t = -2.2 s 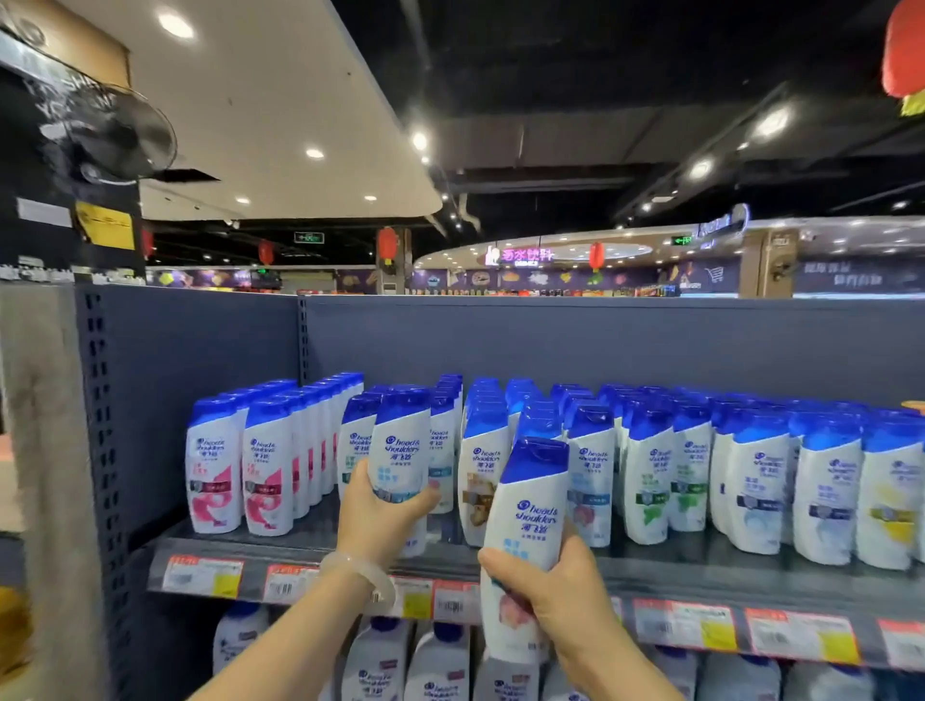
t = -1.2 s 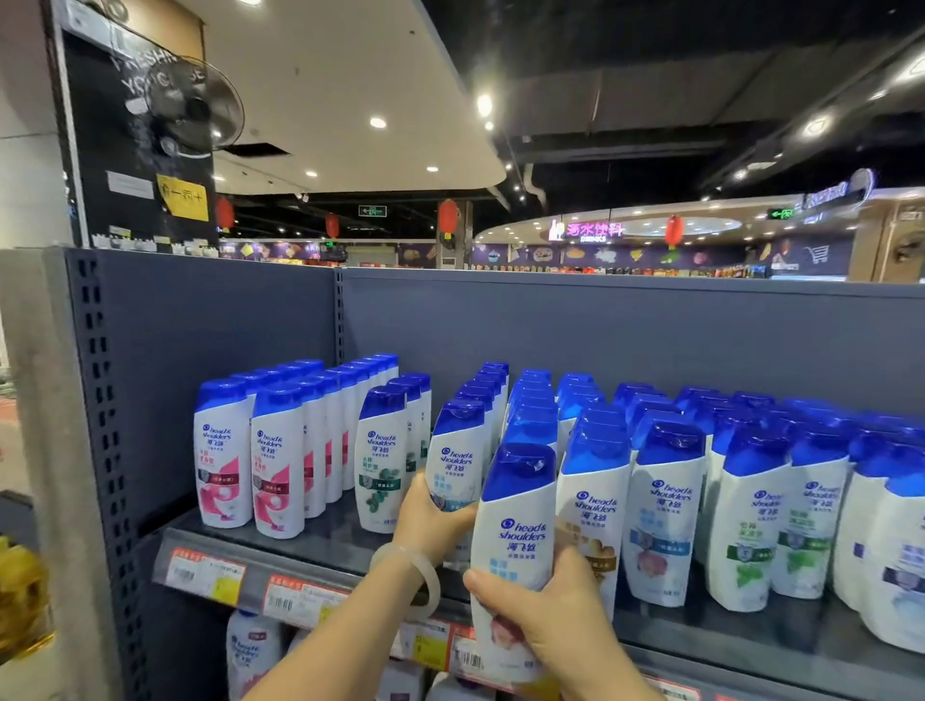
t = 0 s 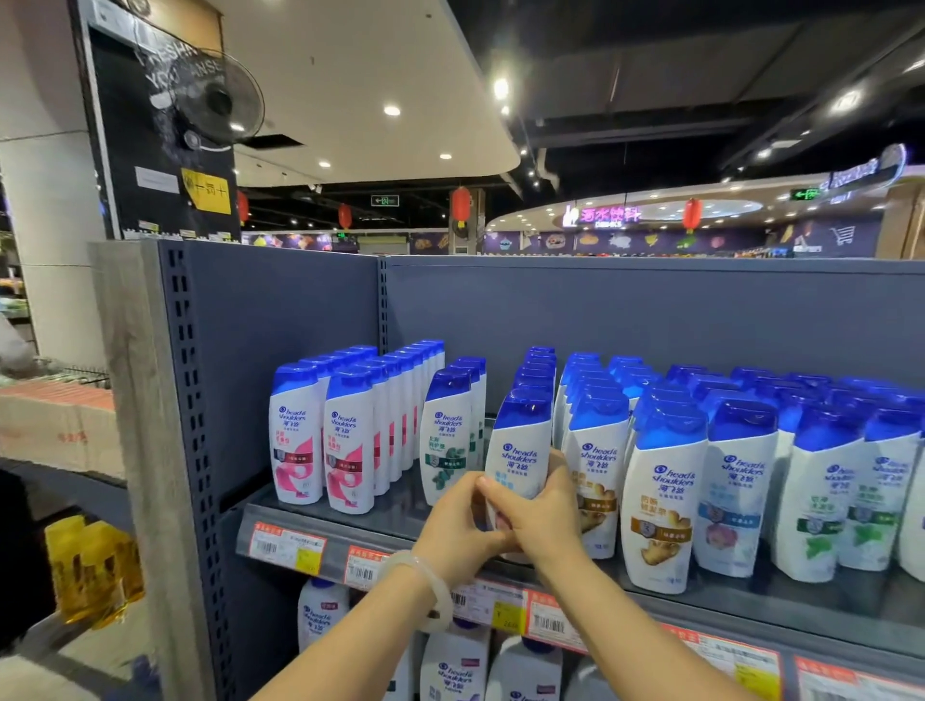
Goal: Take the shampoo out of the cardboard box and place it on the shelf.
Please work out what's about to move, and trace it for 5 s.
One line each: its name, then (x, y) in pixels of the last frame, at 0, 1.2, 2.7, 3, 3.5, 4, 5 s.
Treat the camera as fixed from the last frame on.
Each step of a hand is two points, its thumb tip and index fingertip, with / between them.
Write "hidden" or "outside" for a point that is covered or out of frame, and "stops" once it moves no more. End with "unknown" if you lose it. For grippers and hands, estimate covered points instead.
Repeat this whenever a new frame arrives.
left hand: (523, 535)/(509, 488) (523, 521)/(520, 463) outside outside outside outside outside
right hand: (476, 481)/(519, 451) (496, 485)/(530, 461) outside outside outside outside outside

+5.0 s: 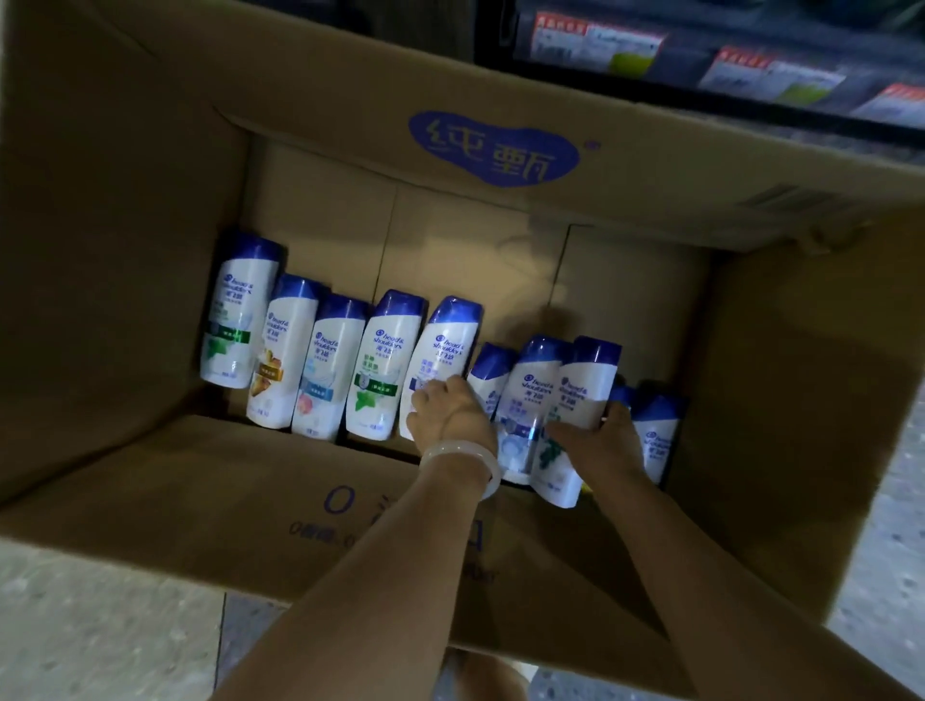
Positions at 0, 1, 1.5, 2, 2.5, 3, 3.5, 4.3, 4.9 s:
white shampoo bottle with green mint label: (486, 387) (549, 283) hidden hidden hidden hidden hidden hidden hidden
white shampoo bottle with dark green leaf label: (574, 422) outside hidden hidden hidden hidden hidden hidden hidden
left hand: (487, 413)/(453, 386) (689, 356)/(567, 199) unknown
right hand: (546, 423)/(581, 410) (769, 363)/(838, 269) unknown

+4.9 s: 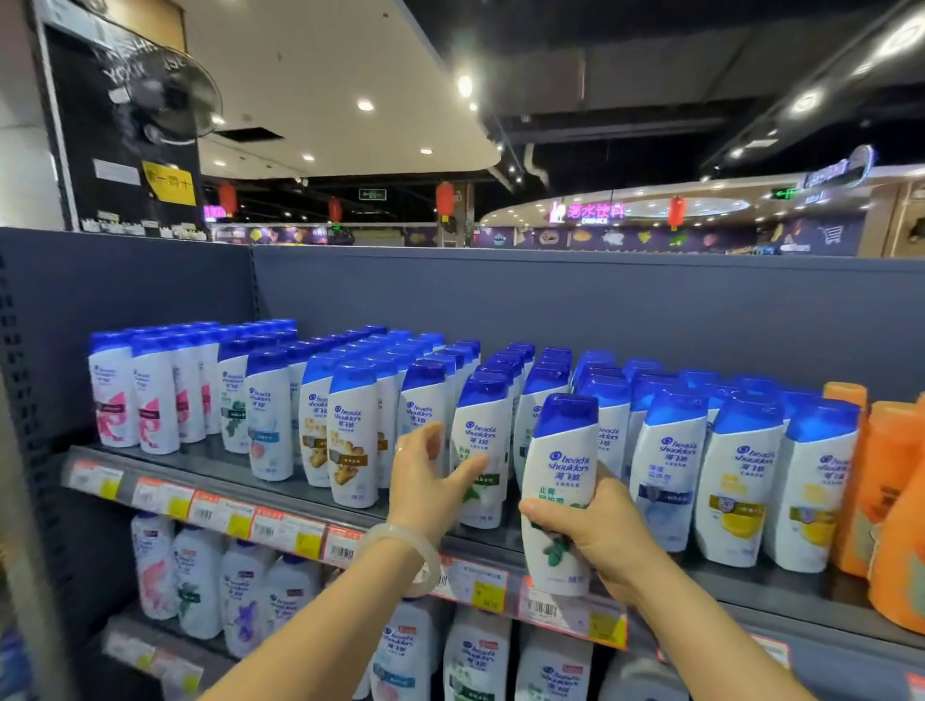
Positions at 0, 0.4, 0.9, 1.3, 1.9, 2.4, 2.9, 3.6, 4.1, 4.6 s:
white shampoo bottle with dark green leaf label: (559, 494) (400, 497) (160, 453) (215, 394) (223, 410) (224, 408) (217, 406) stops
left hand: (486, 456)/(451, 426) (306, 525)/(296, 498) (75, 531)/(54, 507) (61, 516)/(49, 495) (135, 473)/(131, 446) (134, 470)/(137, 441) (145, 471)/(149, 444) (143, 521)/(151, 494) outside outside
right hand: (519, 512)/(536, 480) (360, 528)/(377, 492) (125, 478)/(153, 442) (179, 402)/(212, 383) (192, 415)/(226, 394) (191, 413)/(230, 396) (181, 431)/(233, 405) (138, 498)/(195, 445) outside outside

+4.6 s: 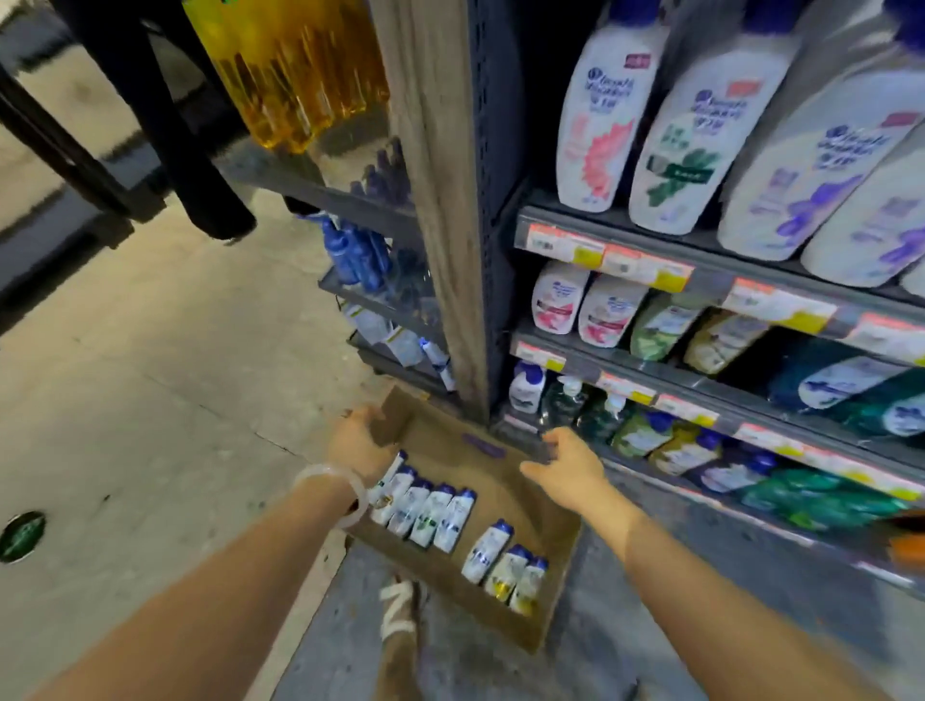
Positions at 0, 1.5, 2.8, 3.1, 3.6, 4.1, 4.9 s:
white shampoo bottle with green mint label: (387, 476) (391, 477) (462, 418) (534, 398) outside hidden hidden
white shampoo bottle with green mint label: (431, 516) (438, 514) (526, 445) (645, 460) outside hidden hidden
left hand: (391, 442)/(380, 413) (398, 483)/(383, 473) (483, 426)/(470, 403) (573, 422)/(552, 377) unknown
right hand: (517, 460)/(541, 433) (429, 516)/(453, 516) (504, 447)/(524, 435) (598, 461)/(640, 438) unknown

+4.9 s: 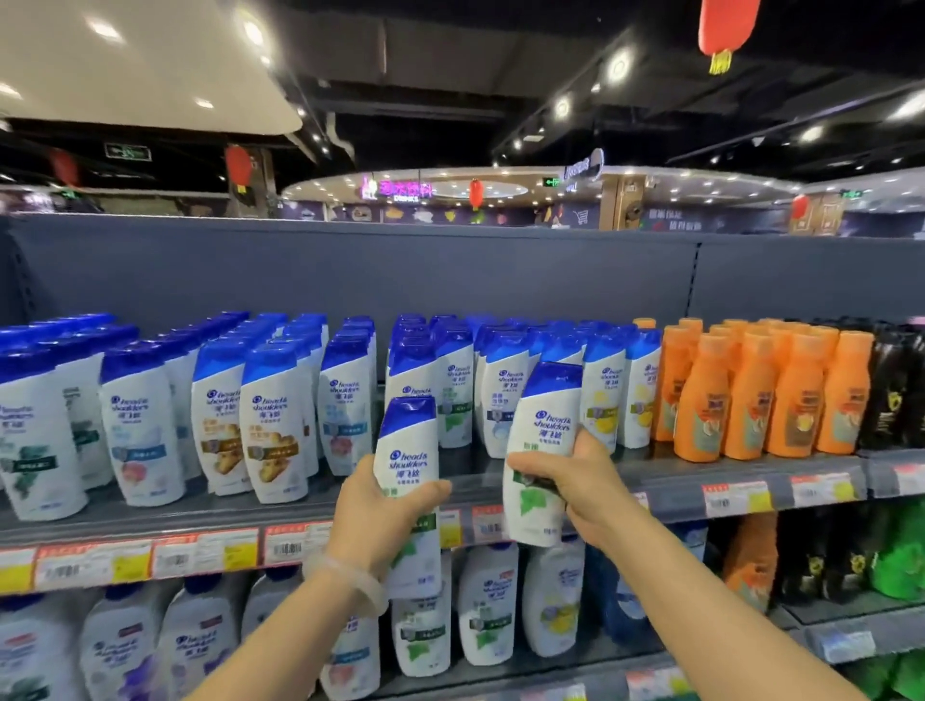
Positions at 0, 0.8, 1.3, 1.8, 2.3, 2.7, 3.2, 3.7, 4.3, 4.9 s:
white shampoo bottle with green mint label: (408, 496) (391, 491) (409, 480) (395, 481) (409, 476) (472, 401) (480, 410) (483, 411) (475, 410) (472, 410)
white shampoo bottle with green mint label: (541, 452) (470, 414) (472, 416) (463, 405) (461, 401) hidden hidden hidden hidden hidden
left hand: (449, 486)/(418, 467) (423, 488)/(389, 468) (437, 477)/(406, 458) (426, 478)/(395, 458) (440, 472)/(408, 452) (501, 402)/(467, 380) (502, 414)/(461, 399) (489, 450)/(447, 417) (471, 457)/(457, 458) (421, 441)/(372, 423)
right hand: (506, 463)/(523, 433) (444, 429)/(458, 396) (463, 469)/(489, 456) (459, 451)/(488, 461) (462, 446)/(494, 459) (509, 434)/(519, 433) (530, 455)/(534, 455) (486, 470)/(493, 442) (473, 464)/(483, 457) (464, 465)/(481, 458)

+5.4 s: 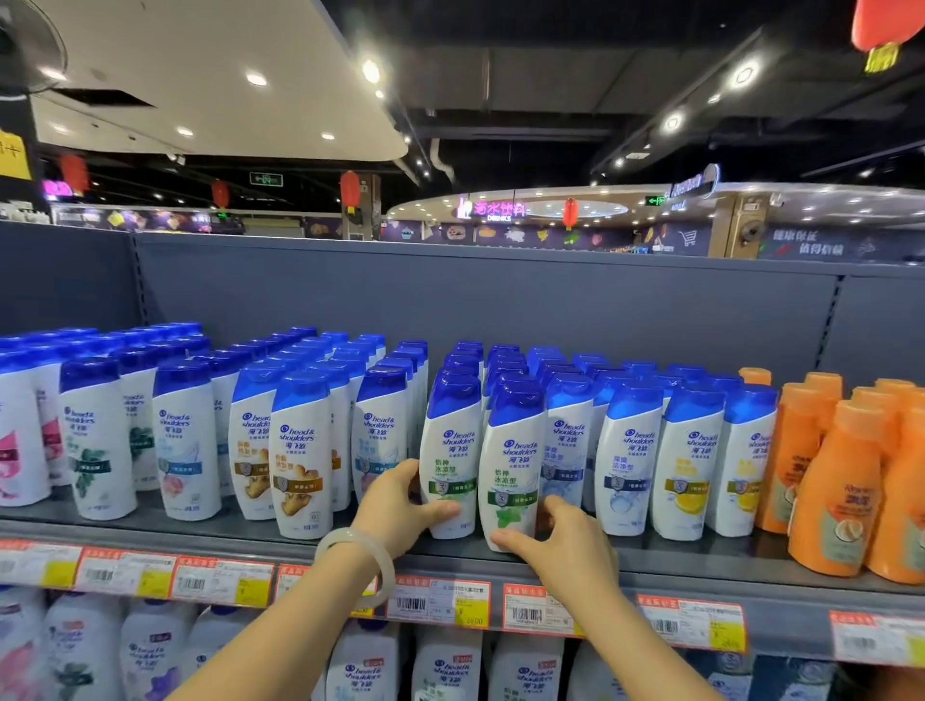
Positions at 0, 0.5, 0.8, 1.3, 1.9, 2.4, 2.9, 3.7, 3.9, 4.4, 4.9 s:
white shampoo bottle with green mint label: (451, 455) (444, 462) (442, 464) (441, 462) (421, 478) hidden hidden hidden hidden hidden hidden
white shampoo bottle with green mint label: (513, 464) (510, 463) (511, 461) (509, 462) (483, 486) hidden hidden hidden hidden hidden hidden
left hand: (460, 502)/(449, 473) (450, 512)/(448, 479) (450, 512)/(448, 479) (449, 517)/(431, 477) (219, 700)/(208, 676) outside outside outside outside outside outside
right hand: (488, 527)/(519, 513) (486, 522)/(520, 518) (485, 522)/(518, 515) (490, 528)/(521, 512) outside outside outside outside outside outside outside

